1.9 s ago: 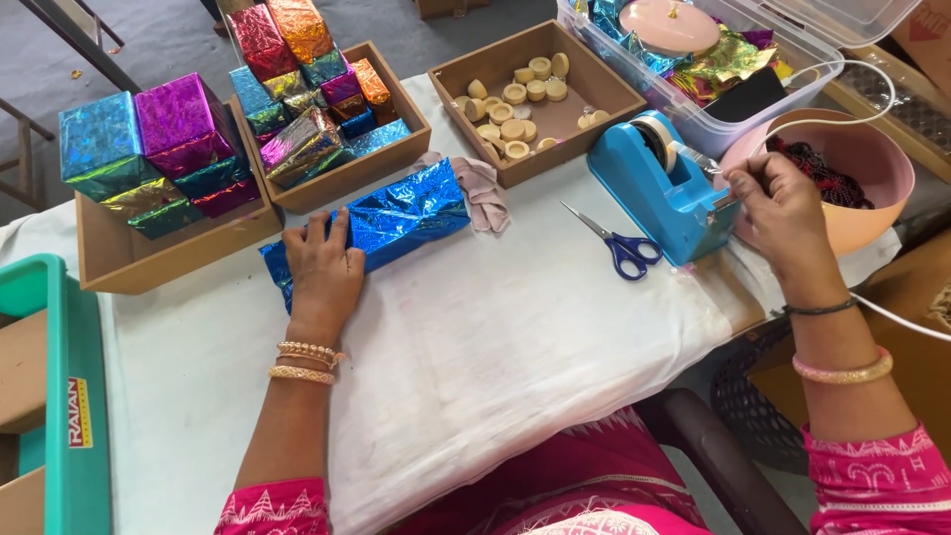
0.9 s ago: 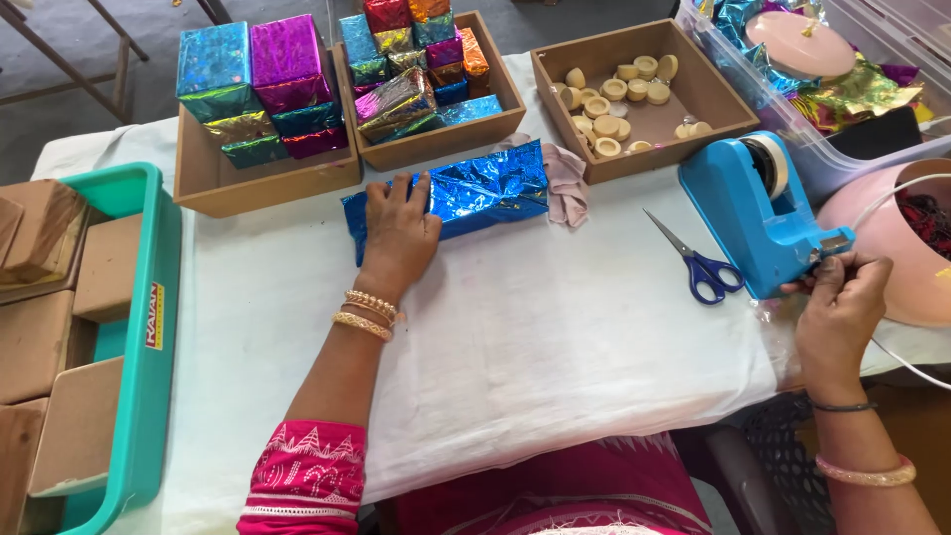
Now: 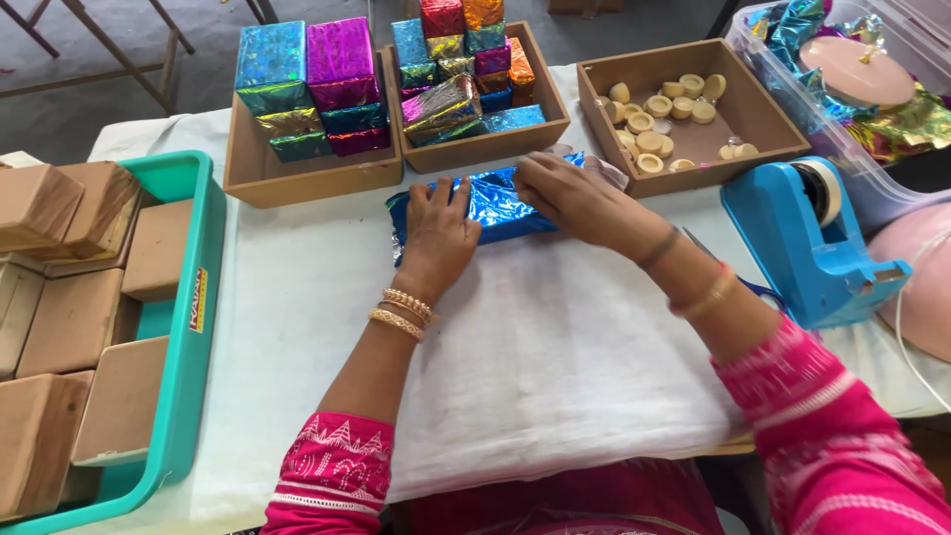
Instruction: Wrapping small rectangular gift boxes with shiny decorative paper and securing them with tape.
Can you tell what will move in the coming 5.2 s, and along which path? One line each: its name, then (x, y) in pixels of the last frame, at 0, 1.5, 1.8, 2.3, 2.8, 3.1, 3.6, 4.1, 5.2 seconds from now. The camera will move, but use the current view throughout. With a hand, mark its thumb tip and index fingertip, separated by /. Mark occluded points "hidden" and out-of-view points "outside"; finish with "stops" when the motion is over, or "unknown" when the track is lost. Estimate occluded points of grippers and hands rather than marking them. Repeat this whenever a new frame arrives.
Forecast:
box wrapped in shiny blue foil: (490, 207) (491, 205) (491, 203) (496, 207) (479, 175) (488, 157) (495, 163) (492, 170) (477, 188)
left hand: (472, 219)/(465, 181) (474, 219)/(462, 177) (473, 219)/(461, 177) (492, 246)/(464, 163) (489, 219)/(449, 146) (499, 206)/(429, 144) (497, 228)/(424, 138) (466, 229)/(441, 144) (479, 170)/(456, 98)
right hand: (520, 198)/(530, 189) (503, 145)/(498, 149) (510, 180)/(487, 165) (530, 167)/(534, 187) (503, 197)/(520, 210) (500, 170)/(515, 127) (515, 185)/(524, 128) (513, 203)/(516, 147) (490, 166)/(509, 142)

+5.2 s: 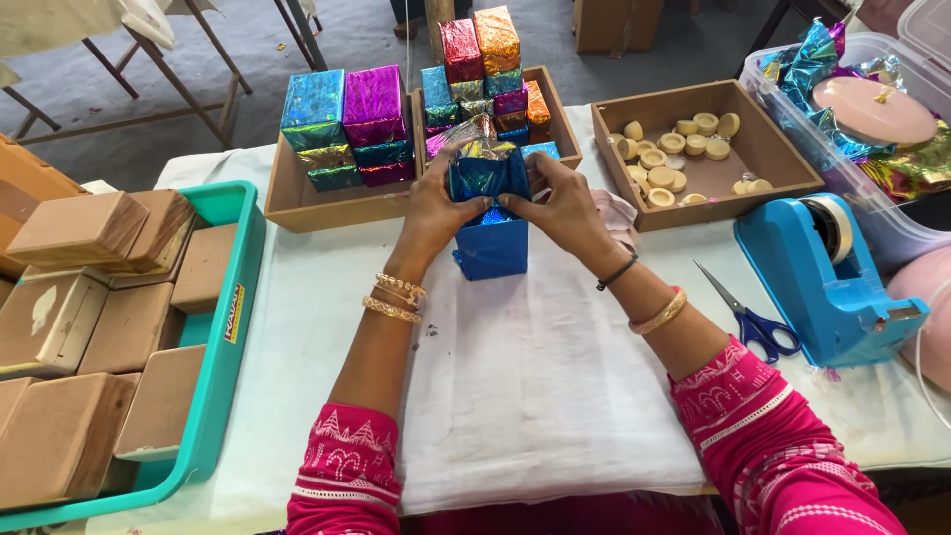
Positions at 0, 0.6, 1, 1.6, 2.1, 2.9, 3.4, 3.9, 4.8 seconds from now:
left hand: (491, 203)/(471, 137) (503, 200)/(484, 169) (500, 191)/(478, 163) (494, 182)/(469, 161) (486, 181)/(458, 153) (463, 171)/(461, 159) (475, 201)/(429, 198) (458, 198)/(449, 201) (467, 206)/(461, 200)
right hand: (501, 200)/(520, 177) (499, 201)/(525, 148) (511, 200)/(522, 148) (511, 205)/(520, 149) (500, 205)/(500, 163) (500, 211)/(491, 184) (498, 208)/(475, 183) (488, 207)/(474, 182) (489, 213)/(455, 178)

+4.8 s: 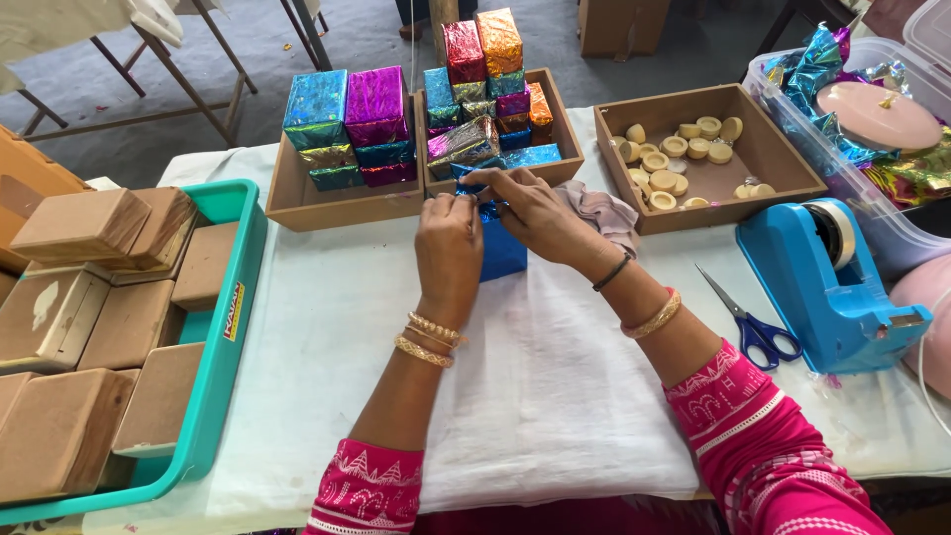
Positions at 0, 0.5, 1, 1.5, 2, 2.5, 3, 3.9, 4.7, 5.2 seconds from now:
box wrapped in shiny blue foil: (496, 238) (499, 238) (502, 235) (503, 226) (498, 222) (500, 216) (502, 220) (501, 221) (503, 228) (503, 229)
left hand: (475, 207)/(470, 201) (477, 207)/(476, 187) (490, 217)/(486, 193) (507, 234)/(491, 196) (509, 237)/(491, 200) (508, 239)/(491, 202) stops
right hand: (498, 213)/(465, 178) (504, 207)/(486, 156) (511, 209)/(499, 154) (520, 165)/(506, 142) (491, 156)/(484, 154) (483, 159)/(478, 159) (488, 167)/(479, 169) (496, 175)/(476, 165) (501, 186)/(482, 184) (485, 210)/(473, 183)

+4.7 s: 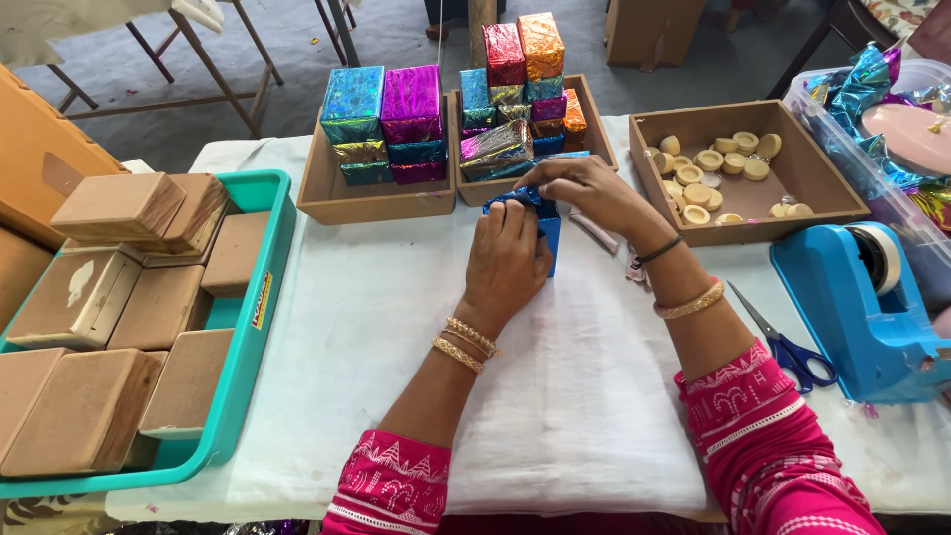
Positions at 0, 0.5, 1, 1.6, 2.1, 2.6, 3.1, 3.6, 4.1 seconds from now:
box wrapped in shiny blue foil: (541, 232) (541, 233) (540, 242) (525, 241) (524, 239) stops
left hand: (542, 241)/(530, 209) (541, 242)/(529, 213) (543, 231)/(530, 198) (515, 236)/(502, 181) (520, 239)/(513, 202) (521, 233)/(501, 186) (519, 232)/(493, 198) (507, 205)/(488, 185) (504, 210)/(515, 192)
right hand: (542, 190)/(523, 186) (525, 213)/(514, 186) (529, 199)/(525, 191) (537, 225)/(519, 209) (538, 224)/(533, 191) (545, 200)/(534, 184) (540, 193)/(549, 168) (532, 200)/(538, 184) (539, 179)/(548, 172)

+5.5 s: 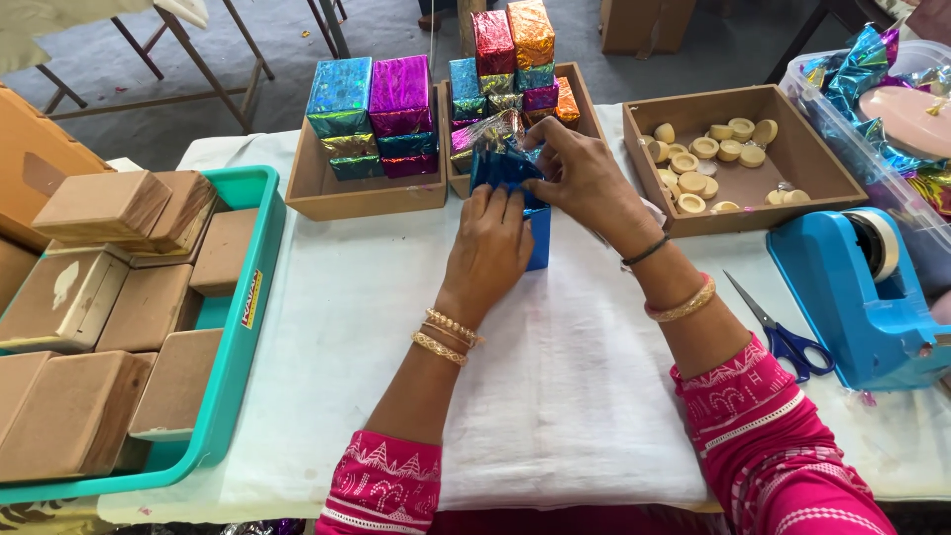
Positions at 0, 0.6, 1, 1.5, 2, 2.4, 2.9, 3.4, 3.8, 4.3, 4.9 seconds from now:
left hand: (526, 223)/(518, 191) (534, 235)/(516, 192) (534, 237)/(517, 189) (534, 230)/(514, 196) (484, 198)/(475, 142) (478, 201)/(450, 194) (486, 199)/(473, 205) (476, 171)/(469, 166) (467, 152)/(455, 142) (490, 158)/(481, 158) (489, 206)/(483, 204)
right hand: (529, 187)/(531, 145) (516, 162)/(538, 114) (547, 131)/(552, 117) (531, 193)/(532, 167) (525, 198)/(514, 183) (522, 198)/(501, 186) (529, 197)/(488, 179) (534, 199)/(491, 174) (525, 201)/(492, 192) stops

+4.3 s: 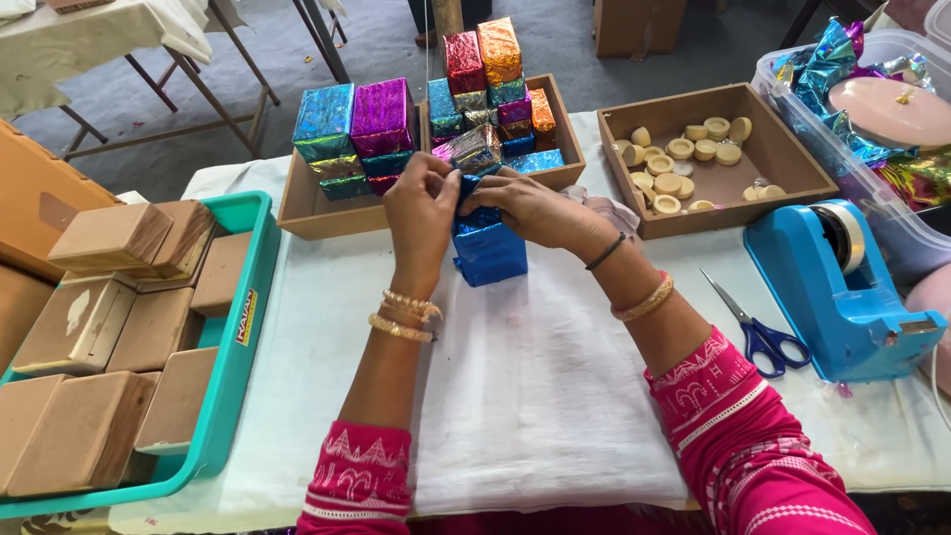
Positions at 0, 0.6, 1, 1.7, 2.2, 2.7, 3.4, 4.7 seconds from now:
box wrapped in shiny blue foil: (489, 241) (493, 242) (497, 243) (501, 241) (505, 233) (505, 232) (509, 242) (492, 230)
left hand: (460, 173)/(452, 174) (463, 219)/(456, 217) (464, 224)/(468, 202) (489, 232)/(485, 212) (511, 244)/(493, 211) (510, 249)/(492, 211) (500, 246)/(489, 214) (490, 215)/(479, 197)
right hand: (498, 217)/(462, 212) (497, 215)/(464, 211) (502, 210)/(478, 186) (496, 206)/(480, 180) (499, 191)/(472, 164) (497, 155)/(480, 148) (489, 206)/(481, 194) (495, 209)/(488, 188)

